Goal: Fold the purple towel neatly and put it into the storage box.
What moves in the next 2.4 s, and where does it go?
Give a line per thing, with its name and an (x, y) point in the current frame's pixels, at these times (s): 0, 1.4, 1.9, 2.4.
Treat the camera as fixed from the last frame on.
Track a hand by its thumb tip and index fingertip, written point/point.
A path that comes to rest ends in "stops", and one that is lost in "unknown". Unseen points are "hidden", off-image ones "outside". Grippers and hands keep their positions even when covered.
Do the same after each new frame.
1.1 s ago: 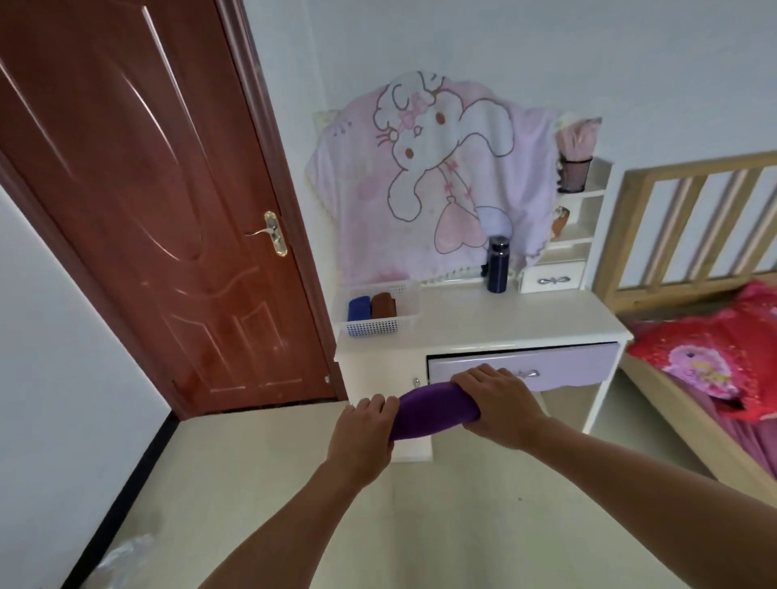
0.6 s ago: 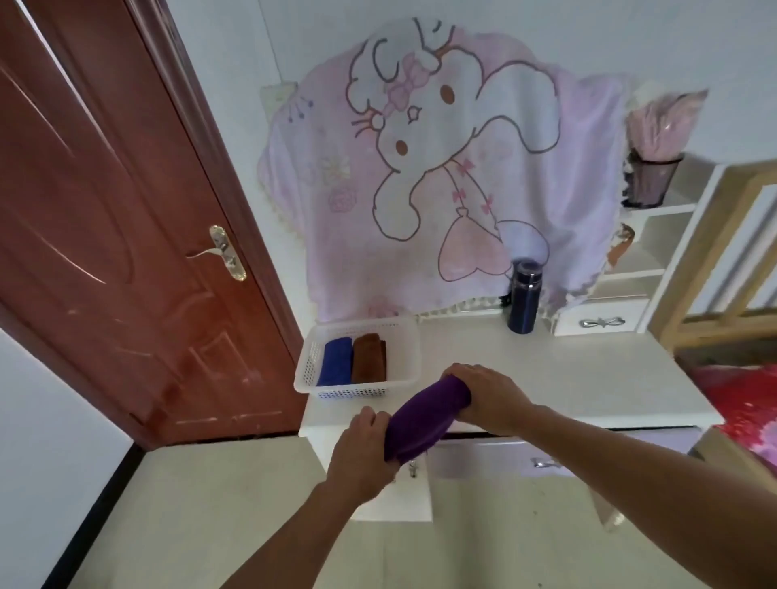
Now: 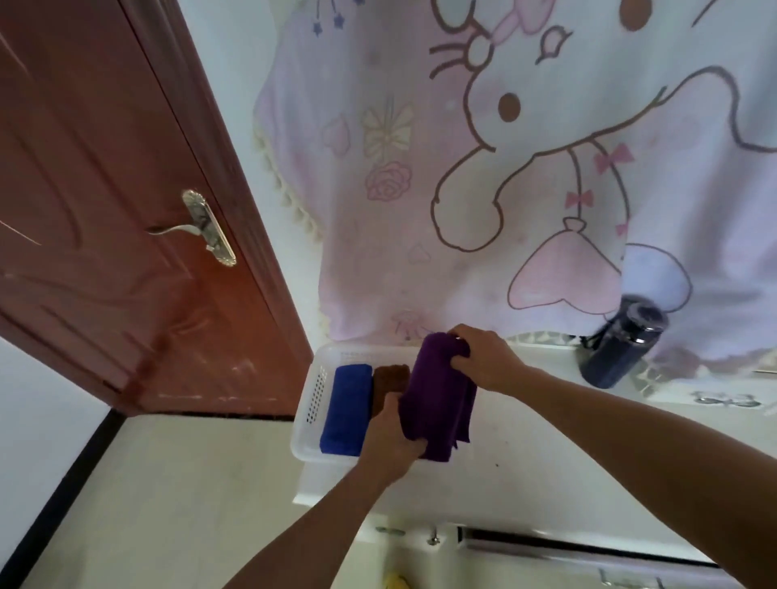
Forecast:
purple towel: (438, 395) (430, 412) (427, 399) (426, 410)
left hand: (427, 440)/(409, 401) (423, 443)/(413, 429) (321, 433)/(307, 400) (305, 434)/(297, 415)
right hand: (454, 360)/(448, 341) (432, 384)/(411, 371) (403, 416)/(402, 411) (381, 472)/(385, 468)

